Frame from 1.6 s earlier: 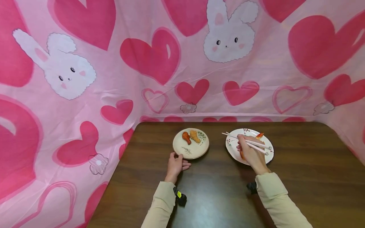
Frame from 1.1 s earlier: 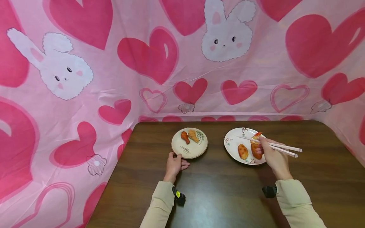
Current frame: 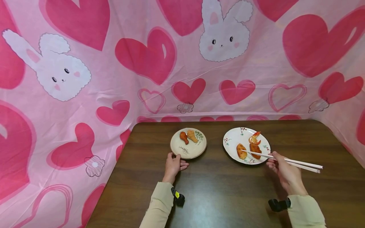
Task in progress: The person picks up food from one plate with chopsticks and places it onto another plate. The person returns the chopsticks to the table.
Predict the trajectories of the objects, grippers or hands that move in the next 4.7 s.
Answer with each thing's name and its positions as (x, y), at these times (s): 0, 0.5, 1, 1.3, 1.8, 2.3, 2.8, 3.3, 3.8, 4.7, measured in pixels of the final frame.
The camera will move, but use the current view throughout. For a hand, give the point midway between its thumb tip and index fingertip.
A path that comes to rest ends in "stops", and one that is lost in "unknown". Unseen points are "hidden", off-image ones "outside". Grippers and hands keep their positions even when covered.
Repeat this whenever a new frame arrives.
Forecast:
pair of pale pink chopsticks: (281, 160) (276, 155) (260, 145) (256, 143) (261, 142) (255, 142) (262, 143) (275, 153) stops
right hand: (274, 153) (269, 150) (255, 146) (253, 145) (256, 143) (252, 145) (257, 144) (269, 148) stops

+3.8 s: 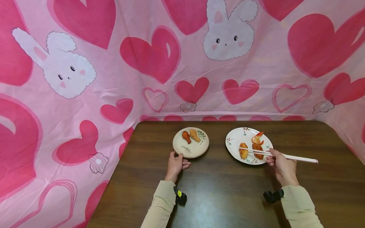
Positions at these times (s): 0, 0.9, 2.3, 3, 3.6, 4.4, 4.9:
pair of pale pink chopsticks: (278, 155) (279, 155) (244, 147) (222, 145) (214, 147) (207, 147) (206, 147)
golden yellow chicken wing: (244, 151) (243, 149) (212, 143) (195, 143) (189, 146) (185, 147) (184, 147)
right hand: (273, 149) (273, 148) (239, 143) (218, 140) (209, 143) (204, 145) (201, 144)

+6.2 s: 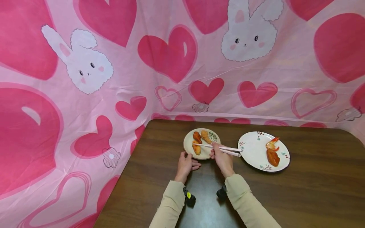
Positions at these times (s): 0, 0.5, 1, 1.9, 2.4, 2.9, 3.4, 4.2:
pair of pale pink chopsticks: (217, 148) (215, 148) (216, 147) (230, 146) (249, 145) (279, 146) (303, 151) (299, 150)
right hand: (212, 145) (210, 145) (212, 143) (225, 143) (243, 140) (272, 140) (302, 145) (295, 145)

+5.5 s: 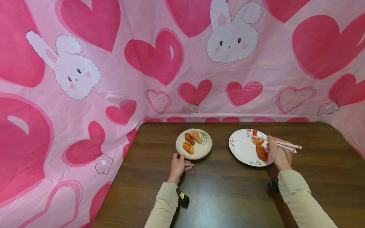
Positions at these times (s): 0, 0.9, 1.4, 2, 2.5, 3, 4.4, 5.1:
pair of pale pink chopsticks: (275, 141) (276, 143) (265, 142) (238, 144) (222, 146) (216, 151) (213, 152) (215, 150)
red-tailed shrimp: (257, 138) (256, 137) (244, 134) (218, 134) (203, 138) (200, 145) (200, 148) (201, 149)
right hand: (271, 138) (270, 138) (258, 139) (232, 140) (216, 142) (211, 147) stops

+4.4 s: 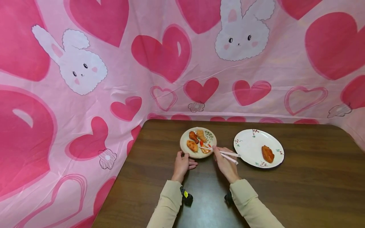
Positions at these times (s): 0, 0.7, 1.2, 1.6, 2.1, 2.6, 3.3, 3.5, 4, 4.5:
pair of pale pink chopsticks: (218, 152) (221, 149) (265, 144) (309, 156) (312, 161) (307, 161) (300, 159) (302, 161) (303, 163) (294, 159)
right hand: (214, 149) (216, 148) (257, 141) (299, 149) (303, 154) (300, 155) (290, 156) (293, 156) (295, 157) (285, 156)

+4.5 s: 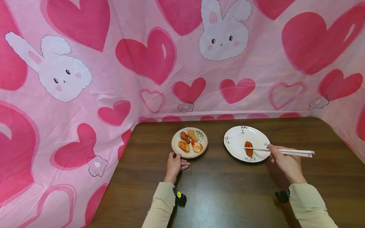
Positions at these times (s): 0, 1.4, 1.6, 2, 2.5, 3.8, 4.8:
pair of pale pink chopsticks: (279, 151) (285, 158) (284, 156) (280, 155) (262, 149) (230, 143) (223, 142)
reddish-brown chicken wing: (249, 149) (249, 146) (248, 144) (245, 142) (230, 139) (202, 138) (198, 142)
right hand: (272, 149) (279, 150) (278, 149) (275, 148) (258, 143) (226, 138) (217, 138)

